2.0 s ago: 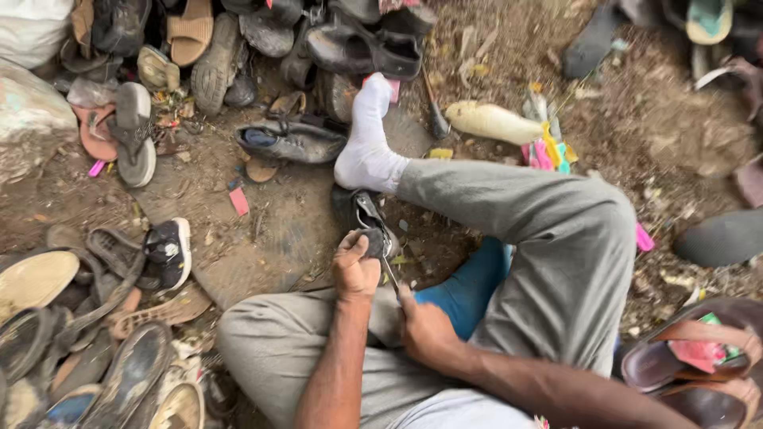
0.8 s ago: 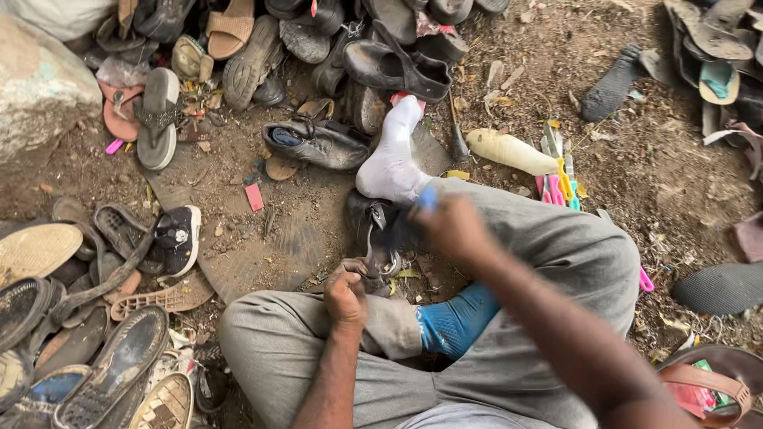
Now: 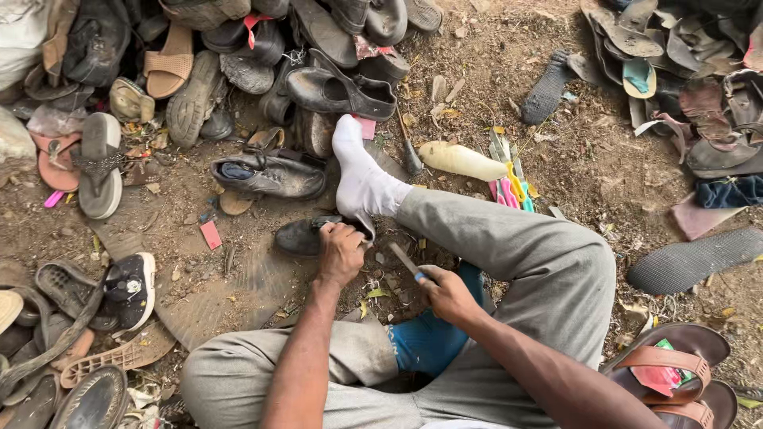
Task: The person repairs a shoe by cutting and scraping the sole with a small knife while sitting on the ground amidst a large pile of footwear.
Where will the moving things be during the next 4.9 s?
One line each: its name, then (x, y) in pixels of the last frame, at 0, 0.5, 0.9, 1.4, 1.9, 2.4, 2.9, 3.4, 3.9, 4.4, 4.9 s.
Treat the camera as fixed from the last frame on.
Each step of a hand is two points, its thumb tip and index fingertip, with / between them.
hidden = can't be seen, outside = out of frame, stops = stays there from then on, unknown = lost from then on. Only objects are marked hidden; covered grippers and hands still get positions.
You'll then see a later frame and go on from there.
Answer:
small knife with blue handle: (409, 265) (381, 255) (374, 254) (356, 268) (361, 261) (362, 238) (368, 281) (370, 309) (366, 203) (411, 212) (396, 280)
worn black shoe: (317, 236) (317, 237) (316, 243) (320, 227) (317, 233) (338, 250) (335, 248) (336, 254) (335, 255) (335, 237) (358, 245)
left hand: (361, 240)/(365, 244) (370, 239)/(365, 236) (366, 232)/(357, 233) (346, 222)/(344, 220) (339, 227)/(338, 231) (348, 227)/(342, 235) (332, 221)/(328, 238) (304, 236)/(310, 230) (290, 249)/(309, 250) (347, 222)/(312, 224) (358, 220)/(349, 242)
right hand: (419, 278)/(411, 277) (380, 263)/(379, 254) (375, 256)/(374, 245) (360, 277)/(360, 273) (367, 269)/(366, 258) (360, 244)/(356, 235) (373, 288)/(373, 281) (373, 323)/(373, 312) (364, 221)/(368, 223) (423, 212)/(423, 219) (396, 288)/(398, 284)

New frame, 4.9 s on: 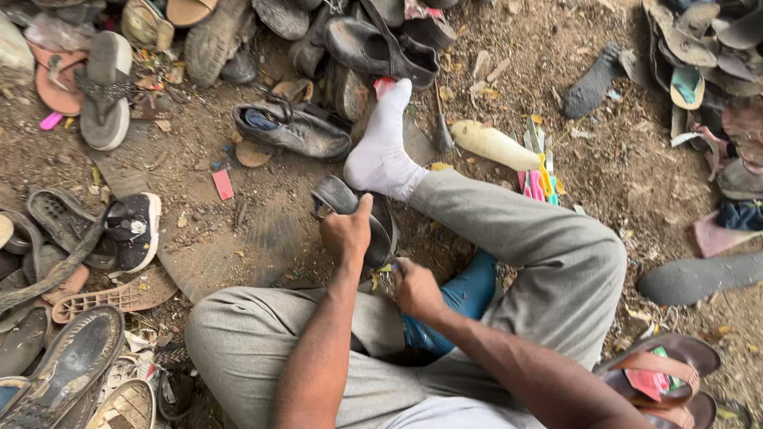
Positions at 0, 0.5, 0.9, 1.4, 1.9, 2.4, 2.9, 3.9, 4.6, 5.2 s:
small knife with blue handle: (395, 262) (403, 310) (363, 204) (378, 215) (368, 259) (417, 247) (421, 217) (380, 230) (378, 226) (390, 227)
worn black shoe: (361, 222) (360, 228) (337, 239) (333, 244) (329, 270) (306, 292) hidden hidden hidden hidden
small blue cloth: (259, 119) (259, 119) (259, 119) (259, 119) (259, 119) (259, 119) (259, 119) (259, 119) (237, 121) hidden
left hand: (366, 196)/(351, 217) (340, 217)/(317, 211) (360, 217)/(332, 212) (344, 224)/(335, 232) (330, 250)/(322, 266) (292, 293)/(294, 311) (394, 204)/(365, 200) (223, 182)/(219, 168) (224, 115)/(220, 126) (374, 135)/(366, 125)
right hand: (393, 271)/(396, 266) (409, 322)/(403, 310) (381, 213)/(371, 201) (384, 232)/(374, 219) (383, 284)/(368, 255) (437, 271)/(425, 260) (433, 240)/(430, 219) (398, 250)/(393, 235) (392, 237)/(387, 222) (408, 251)/(406, 235)

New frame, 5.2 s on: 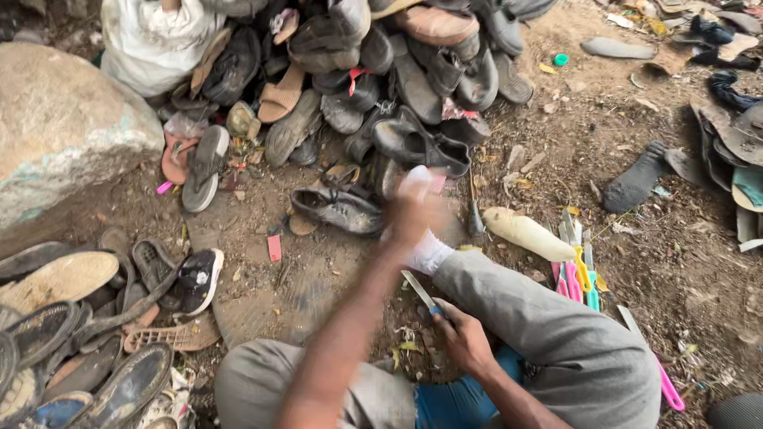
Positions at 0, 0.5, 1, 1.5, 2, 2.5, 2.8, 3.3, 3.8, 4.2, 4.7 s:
small knife with blue handle: (423, 296) (418, 294) (395, 330) (389, 291) (375, 295) (373, 295) (371, 293) (367, 326) (381, 324) (370, 273) (660, 167)
black lace-up shoe: (340, 211) (354, 241) (351, 257) (360, 265) (361, 264) (365, 263) (368, 262) (369, 267) (364, 272) stops
left hand: (411, 211)/(405, 202) (342, 274)/(342, 270) (354, 280)/(349, 279) (359, 281)/(357, 285) (356, 277)/(353, 287) (356, 277)/(352, 273) (359, 274)/(355, 271) (363, 278)/(362, 276) (340, 288)/(341, 287) (349, 299)/(349, 300) (339, 305)/(357, 296)
right hand: (438, 320)/(438, 304) (431, 311)/(428, 293) (409, 353)/(407, 330) (403, 313)/(404, 298) (387, 331)/(385, 299) (388, 320)/(384, 298) (374, 304)/(374, 303) (369, 339)/(371, 329) (379, 346)/(383, 333) (370, 276)/(379, 290) (542, 174)/(539, 182)

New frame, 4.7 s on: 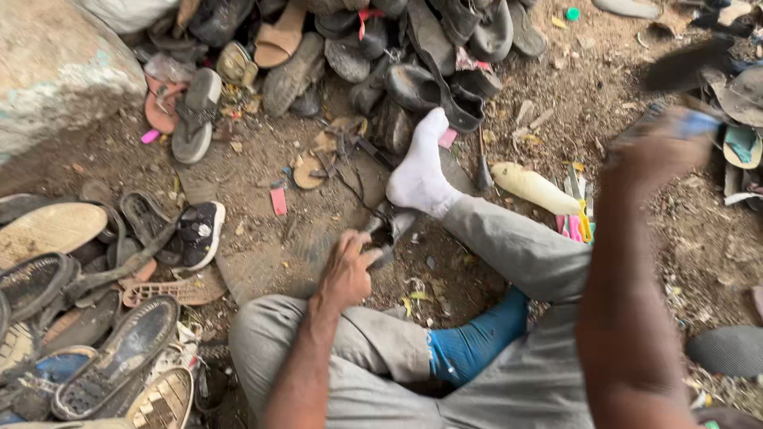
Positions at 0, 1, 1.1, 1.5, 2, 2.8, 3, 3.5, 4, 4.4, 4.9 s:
small knife with blue handle: (689, 122) (396, 293) (392, 291) (385, 292) (409, 302) (420, 275) (413, 268) (399, 269) (401, 275) (416, 265) (396, 250)
black lace-up shoe: (384, 234) (405, 243) (403, 239) (405, 243) (407, 252) (365, 228) (365, 227) (365, 226) (365, 226) (376, 246) (377, 251)
left hand: (356, 264)/(375, 255) (406, 259)/(400, 260) (404, 258)/(399, 257) (391, 255)/(391, 250) (404, 288)/(403, 290) (408, 249)/(405, 246) (405, 247)/(404, 245) (395, 234)/(395, 231) (383, 259)/(391, 247) (384, 240)/(383, 252) (394, 233)/(382, 240)
right hand: (565, 131)/(560, 140) (390, 290)/(386, 308) (386, 296)/(381, 310) (379, 297)/(377, 312) (412, 305)/(411, 316) (429, 286)/(433, 293) (411, 266)/(415, 273) (395, 273)/(399, 278) (401, 276)/(404, 286) (415, 266)/(418, 272) (394, 254)/(397, 259)

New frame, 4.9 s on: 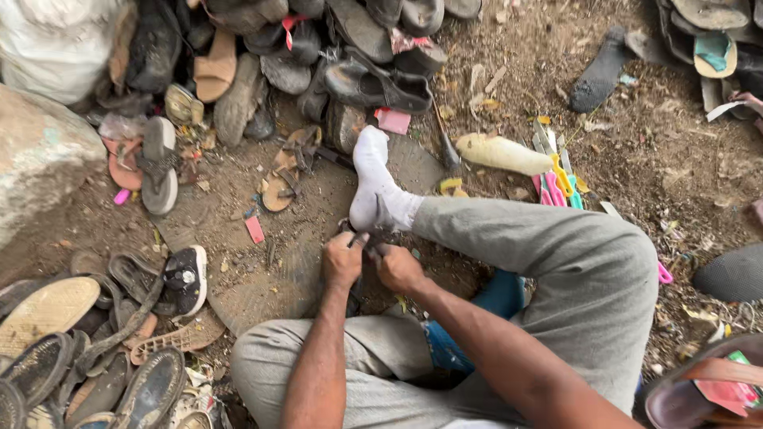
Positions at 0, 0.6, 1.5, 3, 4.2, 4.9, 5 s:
small knife with blue handle: (374, 250) (379, 309) (389, 264) (387, 322) (418, 283) (404, 281) (403, 287)
black lace-up shoe: (353, 256) (345, 254) (352, 250) (344, 256) (370, 274) (369, 271) (368, 266)
left hand: (367, 235)/(356, 244) (342, 228)/(335, 247) (351, 241)/(343, 241) (315, 258)/(323, 254) (388, 279)/(394, 267) (392, 262)/(386, 265) (377, 258)/(374, 258)
right hand: (373, 255)/(378, 258) (380, 311)/(389, 311) (397, 273)/(406, 275) (391, 341)/(396, 341) (420, 293)/(421, 295) (402, 286)/(411, 291) (407, 304)/(415, 306)

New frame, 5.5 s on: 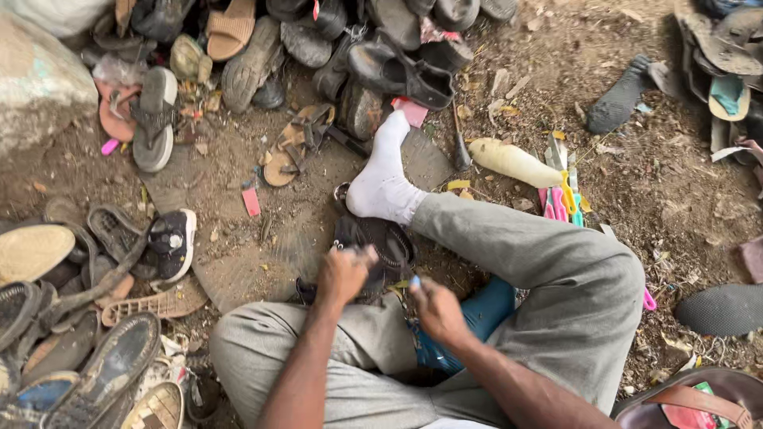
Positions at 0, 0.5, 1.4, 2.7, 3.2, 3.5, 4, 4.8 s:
small knife with blue handle: (414, 282) (351, 213) (361, 248) (408, 228) (382, 234) (390, 237) (389, 220) (369, 217)
black lace-up shoe: (370, 253) (353, 244) (347, 249) (324, 258) hidden hidden hidden hidden
tan sandal with dark straps: (296, 145) (296, 145) (296, 145) (296, 145) (296, 145) (304, 144) (341, 221) (344, 226)
left hand: (373, 253)/(363, 268) (353, 230)/(346, 233) (333, 238)/(329, 247) (324, 257)/(324, 274) (312, 152)/(283, 124) (331, 138)/(314, 114) (347, 217)/(335, 209) (349, 210)/(337, 212)
right hand: (412, 285)/(412, 289) (367, 226)/(357, 213) (387, 264)/(367, 241) (422, 248)/(420, 228) (405, 254)/(400, 233) (407, 256)/(398, 240) (403, 243)/(398, 227) (378, 224)/(367, 217)

